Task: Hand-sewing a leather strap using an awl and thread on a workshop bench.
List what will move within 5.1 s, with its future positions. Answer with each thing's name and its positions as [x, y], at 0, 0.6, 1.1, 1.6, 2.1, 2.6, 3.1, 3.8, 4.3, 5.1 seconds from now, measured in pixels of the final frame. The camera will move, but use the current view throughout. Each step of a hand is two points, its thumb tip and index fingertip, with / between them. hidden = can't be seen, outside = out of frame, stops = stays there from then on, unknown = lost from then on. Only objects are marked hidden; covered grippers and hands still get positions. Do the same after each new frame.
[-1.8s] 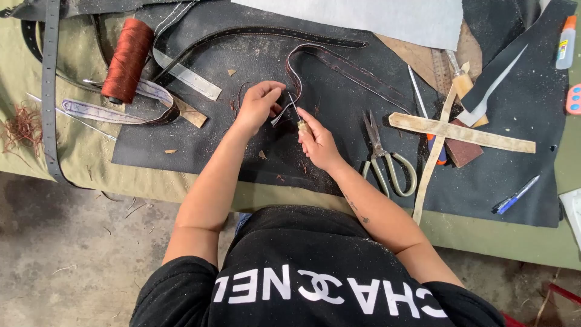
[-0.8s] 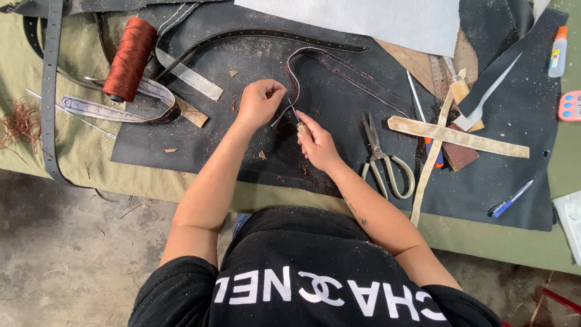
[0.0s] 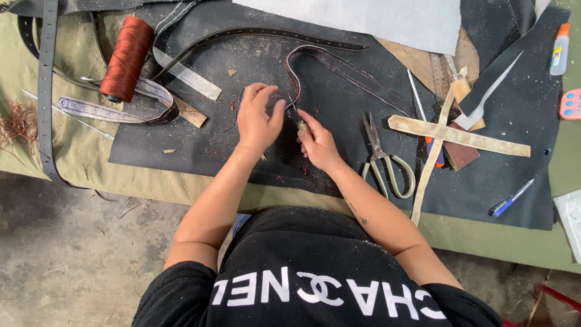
wooden-handled awl: [301, 124] [301, 123] [300, 124] [298, 128] [308, 143] [316, 130] [315, 151] stops
dark leather strap with red stitching: [312, 49] [313, 49] [313, 49] [310, 49] [303, 46] [302, 46] [305, 47] [296, 43] stops
left hand: [281, 101]/[275, 89] [289, 106]/[286, 97] [282, 103]/[284, 105] [278, 101]/[281, 102] [263, 91]/[268, 92] [269, 94]/[272, 95] [287, 104]/[286, 104] [269, 95]/[275, 78] [270, 96]/[275, 90] [272, 97]/[274, 87]
right hand: [301, 132]/[299, 112] [302, 133]/[299, 112] [300, 134]/[295, 114] [300, 138]/[295, 116] [309, 151]/[300, 136] [318, 140]/[318, 119] [310, 112]/[310, 96] [307, 131]/[300, 117] [288, 100]/[289, 86] [280, 104]/[279, 102]

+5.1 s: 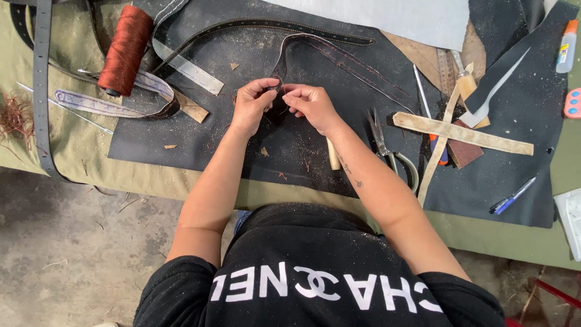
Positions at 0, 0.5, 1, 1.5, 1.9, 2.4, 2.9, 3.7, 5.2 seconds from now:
left hand: [275, 92]/[277, 81] [276, 93]/[278, 81] [274, 97]/[279, 79] [272, 95]/[277, 80] [271, 91]/[269, 71] [272, 96]/[268, 69] [277, 94]/[277, 83] stops
right hand: [284, 99]/[283, 97] [280, 102]/[284, 97] [291, 92]/[290, 93] [293, 92]/[291, 91] [283, 101]/[281, 97] [284, 99]/[280, 97] [286, 96]/[282, 94] [285, 98]/[280, 98] [289, 91]/[293, 88]

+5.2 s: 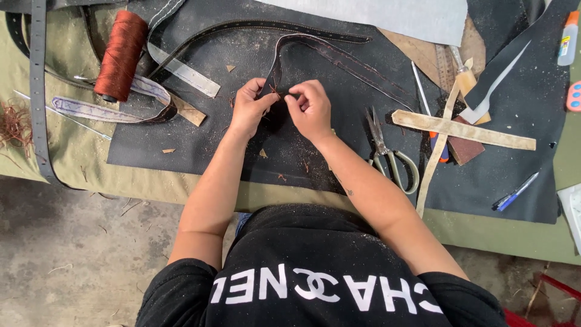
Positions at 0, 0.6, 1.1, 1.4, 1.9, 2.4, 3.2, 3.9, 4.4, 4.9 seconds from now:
dark leather strap with red stitching: [298, 37] [299, 37] [297, 38] [303, 42] [299, 37] [306, 40] [319, 53] [328, 55] [325, 55] [313, 48]
length of red thread: [279, 92] [277, 95] [283, 100] [288, 111] [298, 104] [299, 115] [318, 112] [303, 125] [310, 121] [312, 122]
left hand: [278, 95]/[274, 88] [279, 96]/[274, 93] [273, 91]/[272, 90] [275, 93]/[275, 92] [274, 90]/[274, 91] [280, 96]/[284, 100] [304, 119]/[299, 131] [285, 122]/[289, 121] [286, 100]/[293, 107] [279, 94]/[281, 95]
right hand: [288, 94]/[291, 91] [274, 108]/[278, 102] [291, 109]/[290, 113] [297, 124]/[296, 128] [312, 132]/[313, 134] [318, 127]/[313, 119] [335, 100]/[331, 107] [312, 122]/[310, 127] [320, 123]/[319, 130] [331, 129]/[332, 141]

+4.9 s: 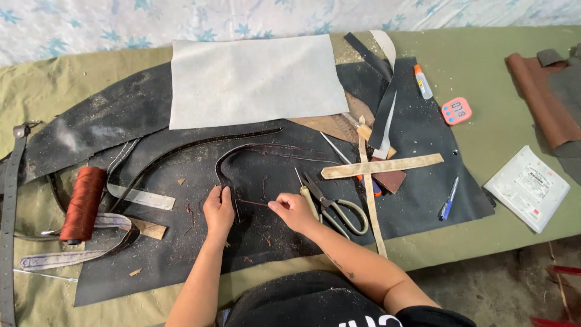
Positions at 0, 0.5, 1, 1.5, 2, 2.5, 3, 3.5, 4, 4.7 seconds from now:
length of red thread: [253, 203] [255, 207] [265, 214] [265, 215] [265, 216] [265, 216] [264, 221] [264, 223] [261, 223] [260, 225]
left hand: [224, 190]/[227, 190] [229, 191]/[230, 192] [239, 195]/[239, 198] [237, 193]/[229, 208] [237, 193]/[229, 208] [238, 194]/[236, 197] [238, 195]/[237, 198] [240, 194]/[236, 196] stops
right hand: [270, 203]/[276, 212] [272, 215]/[284, 225] [286, 221]/[300, 232] [285, 223]/[301, 231] [285, 226]/[301, 234] [284, 224]/[298, 235] [281, 227]/[293, 238] [278, 228]/[290, 238] [275, 233]/[290, 240] [274, 231]/[286, 238]

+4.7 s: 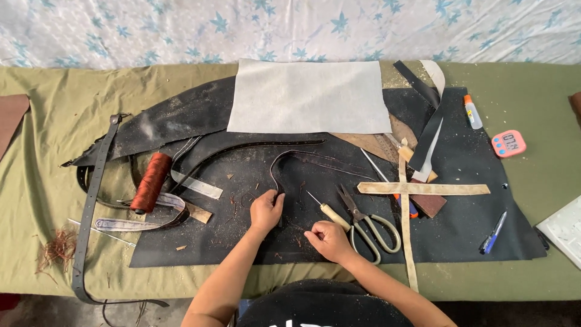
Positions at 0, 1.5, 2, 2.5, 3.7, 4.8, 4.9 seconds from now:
wooden-handled awl: [330, 212] [330, 212] [330, 212] [313, 226] [297, 216] stops
dark leather strap with red stitching: [289, 153] [292, 163] [292, 163] [288, 168] [279, 166] [285, 157] [285, 156]
left hand: [281, 197]/[277, 198] [186, 250]/[179, 269] [264, 212]/[259, 210] [261, 241]/[252, 234] [269, 205]/[272, 201] [275, 202]/[276, 204] [275, 202]/[275, 204]
right hand: [306, 232]/[317, 241] [435, 224]/[437, 238] [321, 227]/[325, 219] [318, 232]/[314, 219] [299, 220]/[296, 209] stops

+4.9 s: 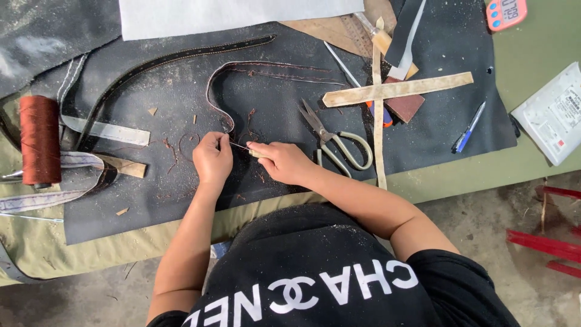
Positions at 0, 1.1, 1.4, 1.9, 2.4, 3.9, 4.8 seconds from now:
left hand: [223, 137]/[225, 139] [204, 140]/[203, 134] [165, 151]/[164, 149] [210, 138]/[213, 124] [223, 140]/[223, 134] [231, 149]/[230, 156] unknown

